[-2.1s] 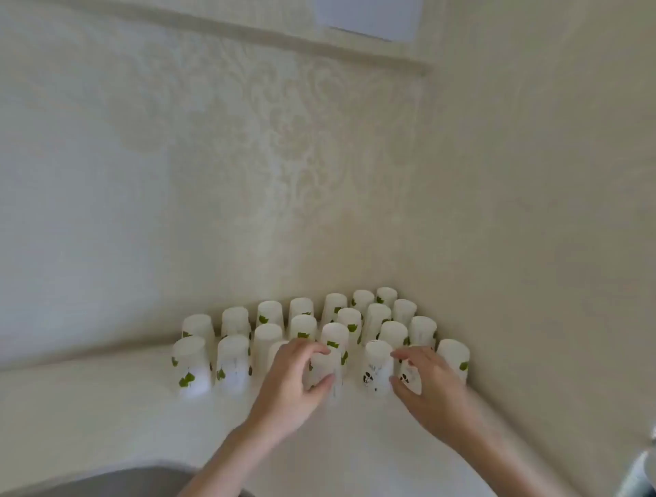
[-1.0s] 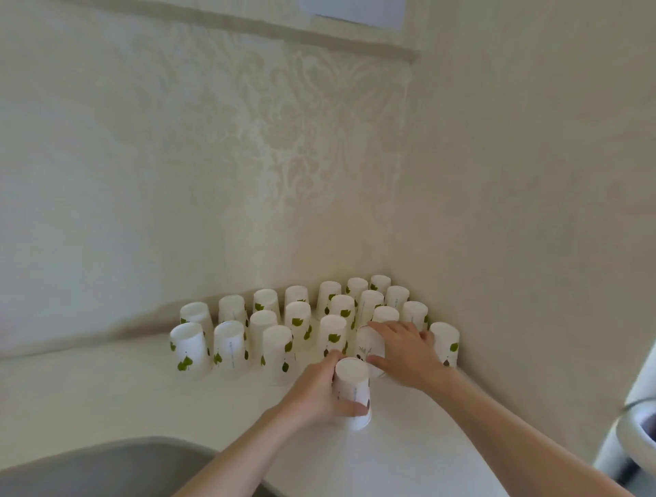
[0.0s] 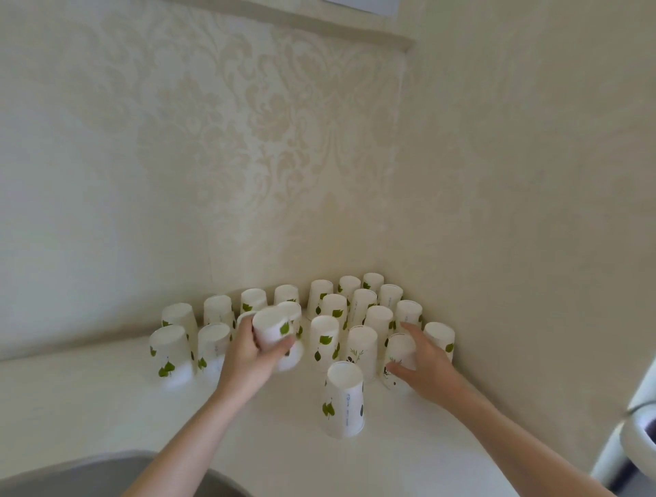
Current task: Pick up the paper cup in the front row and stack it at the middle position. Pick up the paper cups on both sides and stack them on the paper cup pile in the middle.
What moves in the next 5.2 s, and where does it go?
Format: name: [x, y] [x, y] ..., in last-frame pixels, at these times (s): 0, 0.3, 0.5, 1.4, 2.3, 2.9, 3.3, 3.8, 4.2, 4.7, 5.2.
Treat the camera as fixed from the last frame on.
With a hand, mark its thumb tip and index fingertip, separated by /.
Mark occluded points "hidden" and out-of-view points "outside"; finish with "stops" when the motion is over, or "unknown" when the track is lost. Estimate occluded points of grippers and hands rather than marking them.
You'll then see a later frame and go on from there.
white paper cup with green leaves: [277, 337] [345, 359] [348, 383] hidden hidden hidden hidden hidden hidden hidden hidden
white paper cup with panda print: [400, 362] [410, 315] [388, 303] [341, 399] [341, 399] hidden hidden hidden hidden hidden hidden
white paper cup with green leaves: [213, 349] [213, 349] [213, 349] [220, 353] [341, 344] [338, 407] hidden hidden hidden hidden hidden
white paper cup with green leaves: [440, 341] [440, 341] [440, 341] [440, 341] [434, 340] [343, 349] [335, 373] [343, 391] [343, 391] hidden hidden
white paper cup with green leaves: [171, 355] [171, 355] [171, 355] [171, 355] [171, 355] [170, 354] [174, 354] [333, 314] [346, 356] [340, 382] hidden
white paper cup with panda print: [361, 351] [361, 351] [361, 351] [361, 351] [361, 351] [361, 351] [361, 351] [366, 345] [397, 352] [365, 318] [342, 365]
left hand: [296, 337]/[275, 314] [366, 365]/[350, 325] [366, 392]/[352, 350] [239, 337]/[221, 314] [358, 353]/[338, 303] [208, 338]/[178, 314] [193, 352]/[171, 328] [346, 317]/[317, 267] [358, 359]/[335, 308] [258, 321]/[262, 322] [273, 334]/[244, 313]
right hand: [387, 364]/[401, 326] [400, 307]/[421, 288] [382, 302]/[402, 271] [426, 339]/[424, 318] [424, 333]/[441, 327] [343, 349]/[347, 321] [336, 388]/[339, 348] [348, 353]/[374, 323] [385, 346]/[398, 334] [365, 318]/[372, 293] [352, 392]/[356, 334]

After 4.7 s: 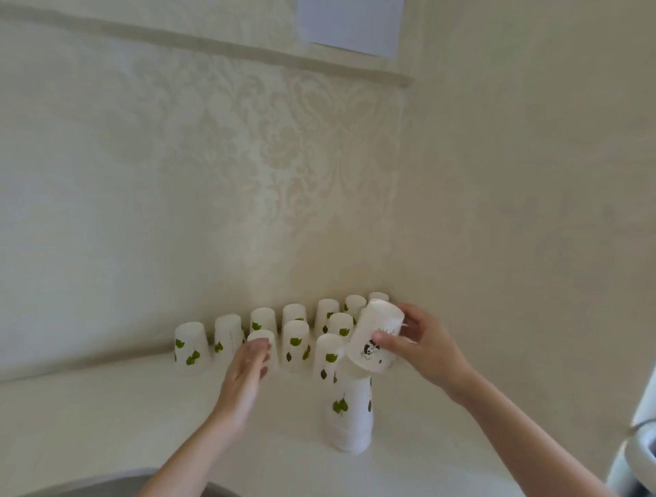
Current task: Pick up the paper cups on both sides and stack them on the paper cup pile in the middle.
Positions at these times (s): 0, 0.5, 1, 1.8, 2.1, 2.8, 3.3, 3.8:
white paper cup with panda print: [373, 336] [351, 383] [353, 384] hidden hidden hidden hidden hidden
plain white paper cup: [262, 349] [264, 348] [286, 314] [354, 386] [350, 395] hidden hidden hidden
white paper cup with green leaves: [413, 339] [413, 339] [411, 341] [399, 317] [360, 345] [352, 382] [352, 382] hidden
white paper cup with green leaves: [191, 346] [191, 346] [191, 346] [191, 346] [191, 346] [191, 345] [335, 311] [359, 373]
white paper cup with green leaves: [382, 342] [382, 342] [382, 342] [382, 342] [382, 342] [382, 342] [382, 345] [430, 321]
left hand: [270, 340]/[273, 341] [282, 353]/[254, 332] [297, 309]/[277, 290] [372, 396]/[358, 351] [259, 346]/[244, 330] [209, 344]/[179, 334] [348, 320]/[329, 293] [375, 386]/[360, 344]
right hand: [373, 337]/[379, 312] [362, 409]/[364, 352] [407, 334]/[413, 314] [405, 308]/[426, 273] [360, 343]/[374, 291] [396, 352]/[406, 338] [370, 354]/[389, 338] [425, 323]/[430, 310]

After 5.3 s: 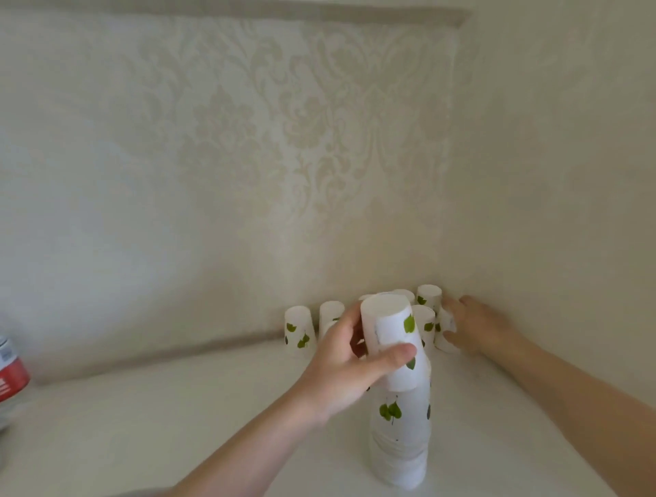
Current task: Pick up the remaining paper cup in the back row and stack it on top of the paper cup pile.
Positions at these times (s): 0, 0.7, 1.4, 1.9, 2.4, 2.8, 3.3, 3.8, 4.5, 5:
white paper cup with green leaves: [395, 340] [400, 400] hidden hidden hidden hidden hidden hidden hidden hidden
white paper cup with green leaves: [448, 329] [438, 319] [401, 391] [401, 391] hidden hidden hidden hidden hidden hidden
white paper cup with green leaves: [337, 348] [337, 348] [339, 344] [399, 310] [402, 385] [402, 385] [402, 385] hidden hidden hidden
white paper cup with green leaves: [299, 329] [299, 329] [299, 329] [299, 329] [299, 329] [299, 325] [382, 296] [401, 393] hidden hidden
white paper cup with green leaves: [423, 326] [423, 326] [423, 326] [423, 326] [423, 326] [419, 326] [456, 314] [432, 319] [404, 377] [406, 399]
white paper cup with green leaves: [370, 367] [370, 367] [370, 367] [370, 367] [370, 367] [370, 367] [370, 367] [364, 360] [358, 352] [417, 318]
left hand: [411, 349]/[394, 307] [392, 385]/[381, 347] [356, 351]/[337, 320] [409, 322]/[388, 275] [367, 343]/[358, 306] [319, 335]/[291, 318] [397, 309]/[381, 274] [413, 433]/[397, 351] [376, 365]/[359, 331] [427, 339]/[421, 290]
right hand: [442, 331]/[445, 300] [440, 298]/[439, 270] [432, 340]/[421, 330] [485, 369]/[472, 373] [469, 362]/[466, 352] [406, 338]/[433, 317] [445, 313]/[464, 303] [429, 324]/[428, 301] [402, 399]/[399, 354] [504, 366]/[463, 365]

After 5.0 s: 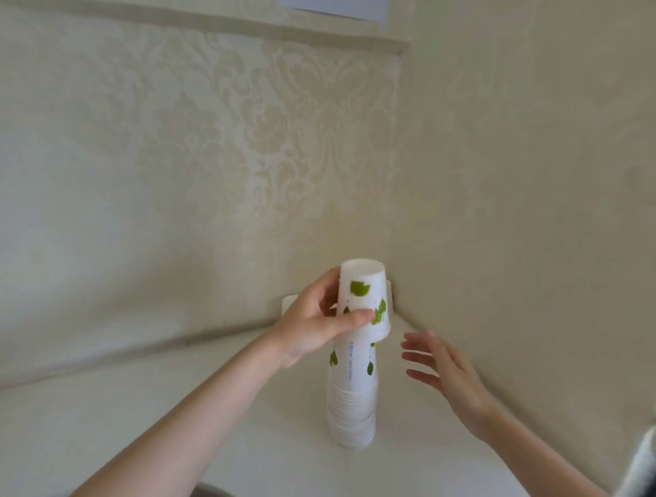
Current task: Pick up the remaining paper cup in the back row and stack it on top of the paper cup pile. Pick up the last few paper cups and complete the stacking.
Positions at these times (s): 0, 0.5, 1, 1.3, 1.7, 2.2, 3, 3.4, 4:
white paper cup with green leaves: [364, 300] [358, 352] [358, 352] [358, 352] [358, 352] hidden hidden hidden hidden
white paper cup with green leaves: [290, 304] [290, 304] [299, 311] [289, 305] [343, 290] [351, 356] hidden hidden hidden
white paper cup with green leaves: [378, 291] [378, 291] [375, 290] [379, 298] [400, 267] [364, 292] [358, 358] stops
white paper cup with green leaves: [338, 314] [338, 314] [338, 314] [338, 314] hidden hidden [339, 317] [374, 301] [352, 302]
left hand: [369, 314]/[365, 275] [318, 307]/[323, 296] [312, 319]/[296, 299] [301, 306]/[284, 288] [351, 295]/[340, 262] [358, 377]/[340, 316] [325, 304]/[317, 284] [298, 305]/[292, 282] [300, 308]/[293, 284]
right hand: [428, 333]/[402, 340] [400, 330]/[396, 323] [371, 294]/[377, 273] [376, 296]/[385, 276] [404, 249]/[423, 233] [367, 278]/[378, 237] [351, 321]/[352, 300] [362, 301]/[374, 298] [338, 308]/[344, 278]

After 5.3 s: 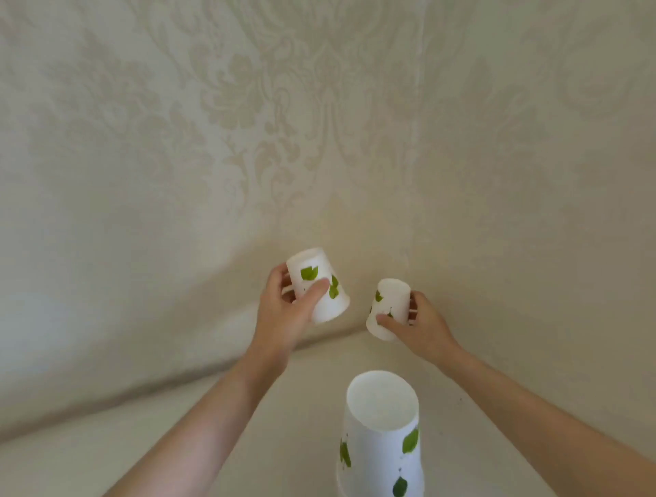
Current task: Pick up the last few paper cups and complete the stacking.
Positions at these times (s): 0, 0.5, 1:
white paper cup with green leaves: [317, 285] [387, 414] [378, 451]
white paper cup with green leaves: [388, 308] [453, 268] [418, 395]
left hand: [326, 281]/[306, 264] [410, 454]/[380, 351] outside/[367, 400]
right hand: [378, 315]/[396, 297] [441, 262]/[432, 247] [403, 398]/[402, 340]

